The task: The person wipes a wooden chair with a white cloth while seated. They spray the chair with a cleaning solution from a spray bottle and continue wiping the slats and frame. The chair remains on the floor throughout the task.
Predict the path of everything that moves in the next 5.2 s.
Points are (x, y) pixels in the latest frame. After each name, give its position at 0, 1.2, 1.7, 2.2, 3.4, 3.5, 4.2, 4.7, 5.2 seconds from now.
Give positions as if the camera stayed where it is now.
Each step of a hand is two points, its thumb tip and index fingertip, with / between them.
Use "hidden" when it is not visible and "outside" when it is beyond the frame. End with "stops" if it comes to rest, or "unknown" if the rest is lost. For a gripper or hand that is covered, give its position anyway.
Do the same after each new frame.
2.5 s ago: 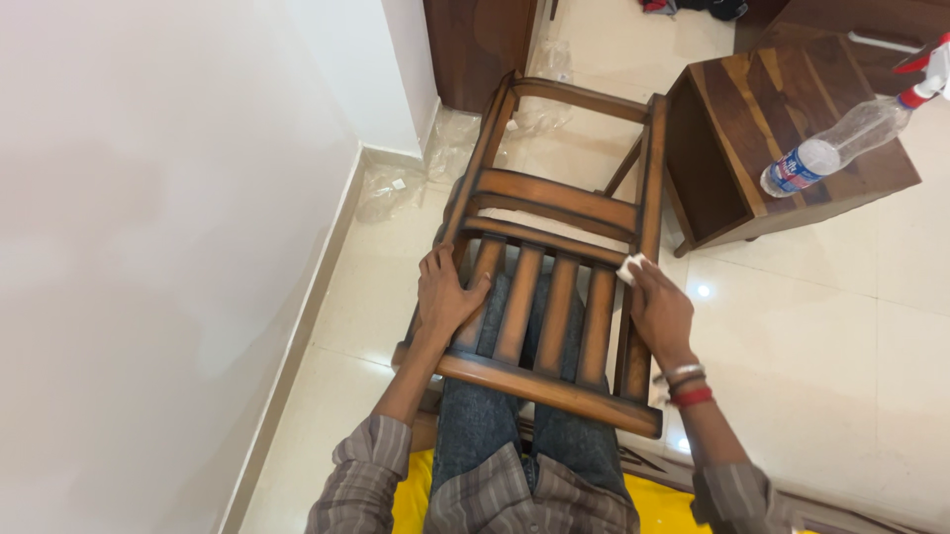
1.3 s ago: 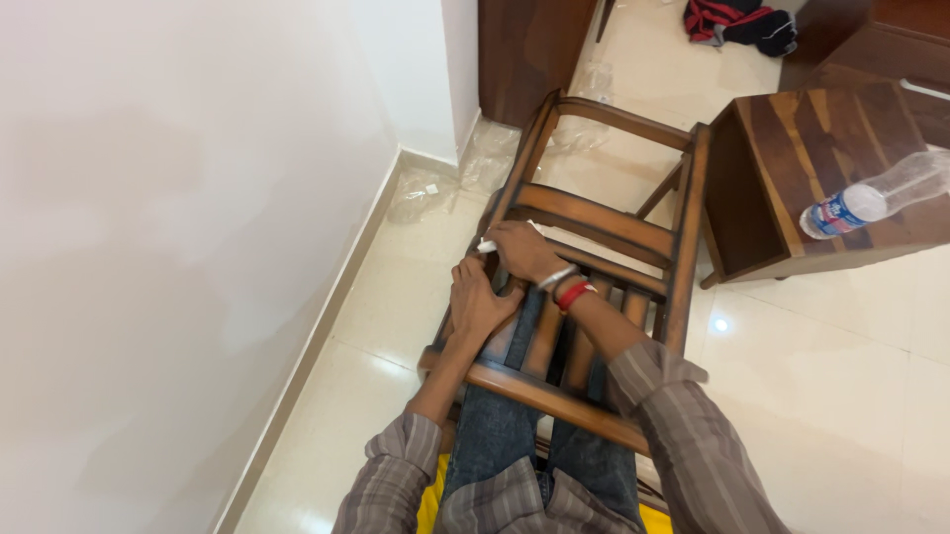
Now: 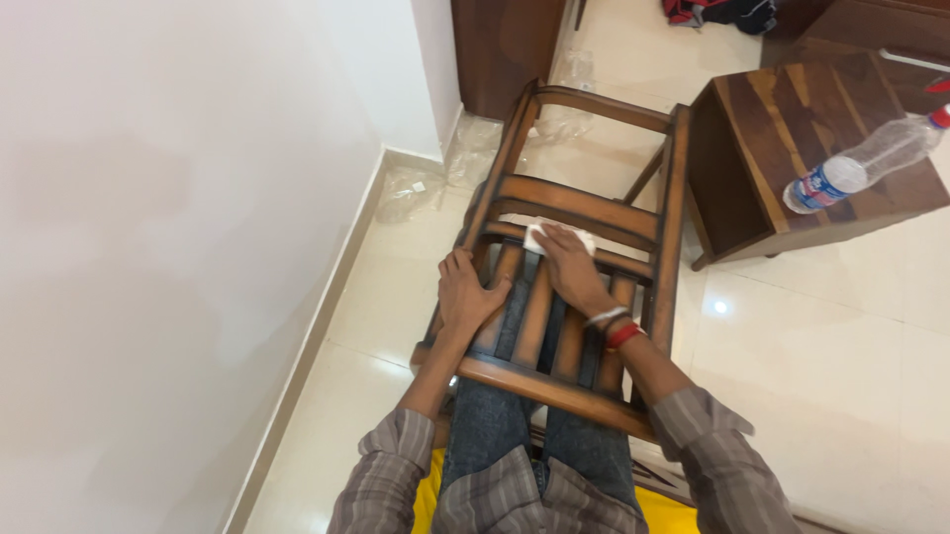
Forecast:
white cloth: (552, 237) (656, 278) (550, 246) (495, 227) (646, 282) (650, 280) (625, 382) (610, 384) (615, 287)
left hand: (507, 279)/(470, 256) (509, 276)/(473, 254) (506, 275)/(472, 254) (499, 273)/(473, 252) (515, 294)/(491, 251) (515, 294)/(490, 252) (512, 288)/(490, 249) (514, 292)/(491, 251) (518, 296)/(494, 256)
right hand: (549, 251)/(535, 231) (668, 292)/(652, 269) (550, 257)/(535, 239) (488, 238)/(474, 230) (655, 293)/(642, 274) (656, 290)/(646, 271) (626, 400)/(611, 379) (611, 402)/(600, 384) (620, 302)/(616, 288)

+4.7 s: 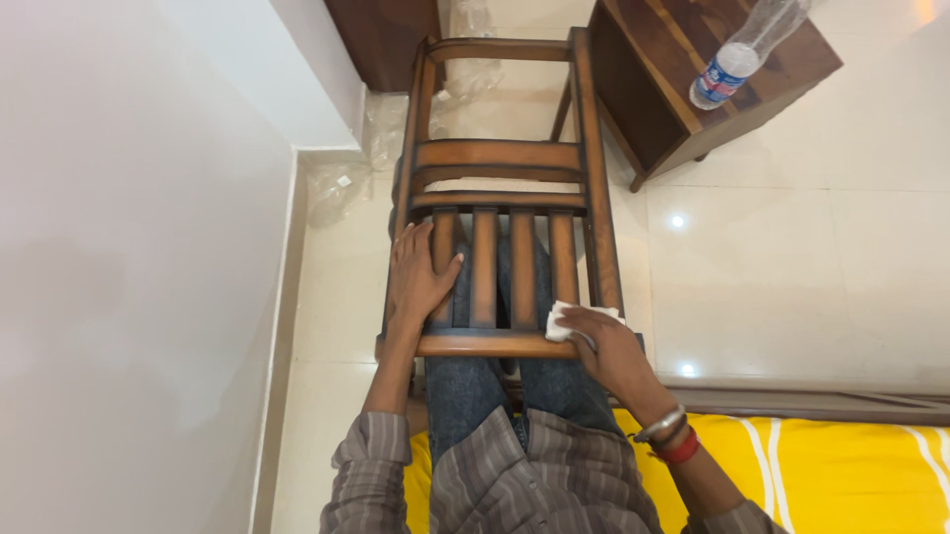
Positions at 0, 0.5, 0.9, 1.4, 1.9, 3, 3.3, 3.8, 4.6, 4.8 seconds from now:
white cloth: (570, 320) (555, 228) (558, 238) (557, 275) (553, 230) (559, 249) (553, 231) (557, 250) (512, 281) (514, 212)
right hand: (575, 337)/(561, 323) (564, 240)/(557, 228) (564, 250)/(560, 238) (566, 288)/(559, 273) (558, 229)/(550, 227) (571, 258)/(555, 252) (562, 239)/(548, 232) (569, 258)/(557, 253) (527, 287)/(518, 286) (528, 217)/(518, 210)

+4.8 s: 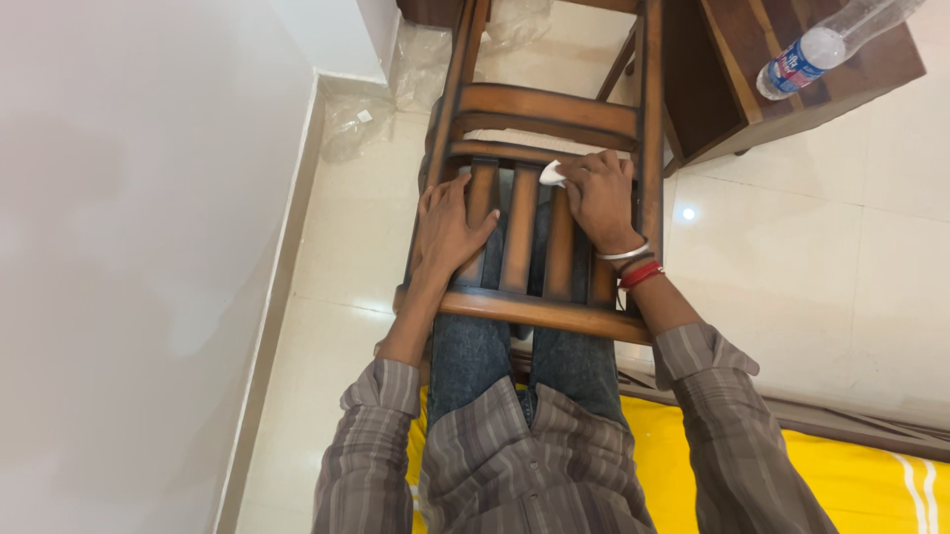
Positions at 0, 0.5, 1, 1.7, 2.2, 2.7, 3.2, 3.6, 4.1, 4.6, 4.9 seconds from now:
white cloth: (555, 174) (553, 224) (557, 235) (563, 242) (551, 226) (509, 204) (510, 195) (527, 171) (505, 271) (498, 261) (467, 217)
left hand: (497, 215)/(463, 175) (496, 216)/(464, 176) (498, 215)/(465, 175) (498, 214)/(465, 175) (495, 210)/(464, 176) (478, 200)/(468, 174) (477, 199)/(465, 172) (478, 195)/(465, 171) (466, 194)/(465, 169) (454, 212)/(464, 178) (433, 221)/(436, 187)
right hand: (570, 182)/(560, 172) (568, 238)/(553, 229) (574, 243)/(552, 229) (580, 249)/(557, 242) (556, 230)/(549, 211) (525, 208)/(510, 198) (522, 200)/(503, 195) (546, 179)/(530, 171) (525, 279)/(502, 268) (511, 268)/(499, 252) (475, 227)/(468, 212)

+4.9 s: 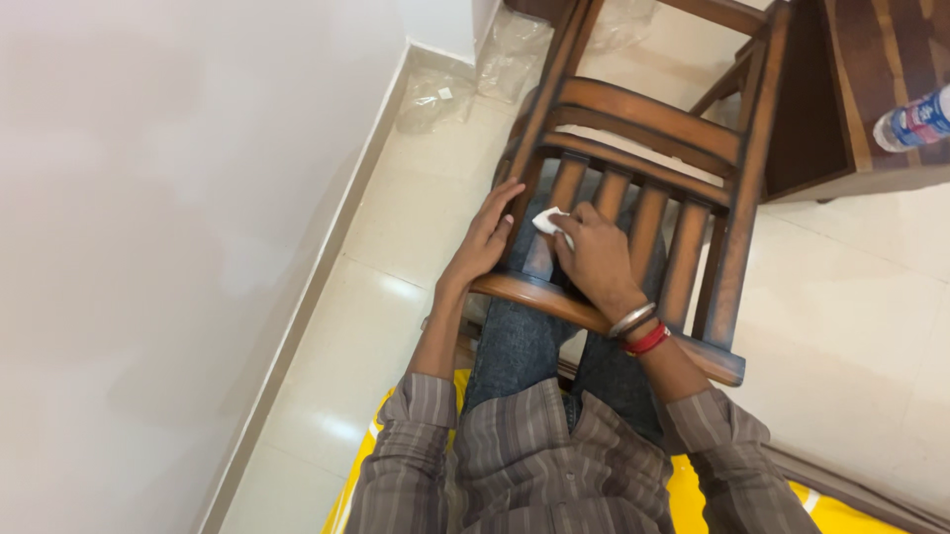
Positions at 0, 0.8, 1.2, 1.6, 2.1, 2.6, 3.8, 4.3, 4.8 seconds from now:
white cloth: (551, 223) (550, 239) (560, 158) (541, 193) (529, 142) (508, 202) (469, 269) (552, 292) (588, 297)
left hand: (511, 219)/(523, 185) (512, 219)/(522, 190) (513, 217)/(523, 188) (513, 215)/(519, 188) (465, 200)/(468, 184) (464, 199)/(463, 185) (470, 274)/(463, 249) (535, 256)/(541, 231) (557, 271)/(579, 250)
right hand: (557, 235)/(552, 218) (574, 252)/(556, 242) (580, 165)/(564, 153) (555, 200)/(542, 198) (544, 146)/(538, 137) (518, 217)/(517, 193) (485, 274)/(484, 262) (565, 320)/(556, 295) (604, 324)/(595, 287)

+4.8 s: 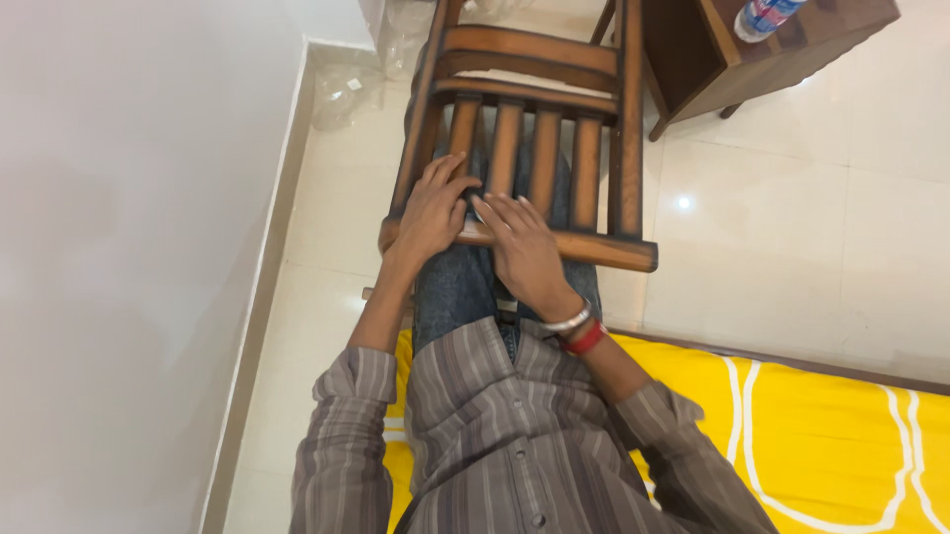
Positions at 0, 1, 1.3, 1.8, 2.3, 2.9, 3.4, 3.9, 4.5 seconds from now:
white cloth: (481, 215) (616, 188) (614, 115) (620, 168) (620, 29) outside (607, 64) (596, 64) (438, 61)
left hand: (460, 207)/(475, 183) (531, 222)/(533, 197) (528, 220)/(530, 193) (545, 195)/(551, 155) (562, 97)/(554, 60) (563, 94)/(555, 55) (553, 101)/(542, 70) (538, 115)/(532, 87) (444, 65)/(419, 55)
right hand: (502, 237)/(484, 203) (617, 197)/(623, 175) (615, 120)/(621, 110) (611, 194)/(625, 161) (608, 49)/(624, 22) outside (598, 90)/(604, 61) (582, 84)/(593, 54) (430, 90)/(427, 89)

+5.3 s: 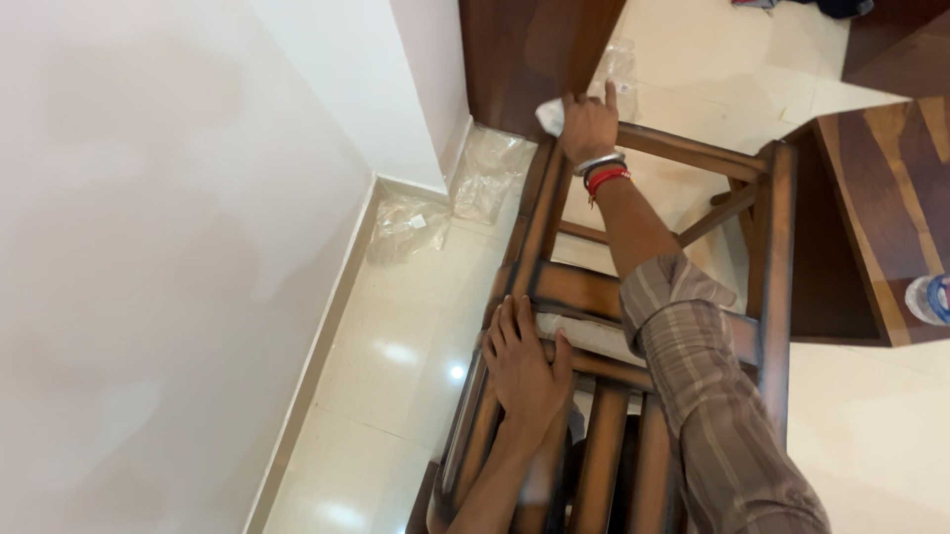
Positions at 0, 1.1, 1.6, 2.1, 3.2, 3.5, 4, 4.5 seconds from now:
white cloth: (554, 116) (555, 144) (532, 262) (705, 292) (754, 335) (753, 392) (543, 315) (548, 348)
left hand: (559, 330)/(520, 296) (562, 329)/(523, 297) (553, 338)/(527, 322) (529, 418)/(511, 372) (530, 425)/(495, 375) (531, 424)/(496, 373) (532, 409)/(495, 360) (530, 420)/(480, 373)
right hand: (571, 123)/(571, 100) (552, 159)/(541, 156) (543, 277)/(528, 271) (718, 312)/(709, 296) (745, 343)/(755, 328) (711, 391)/(731, 371) (503, 345)/(507, 317) (544, 383)/(538, 344)

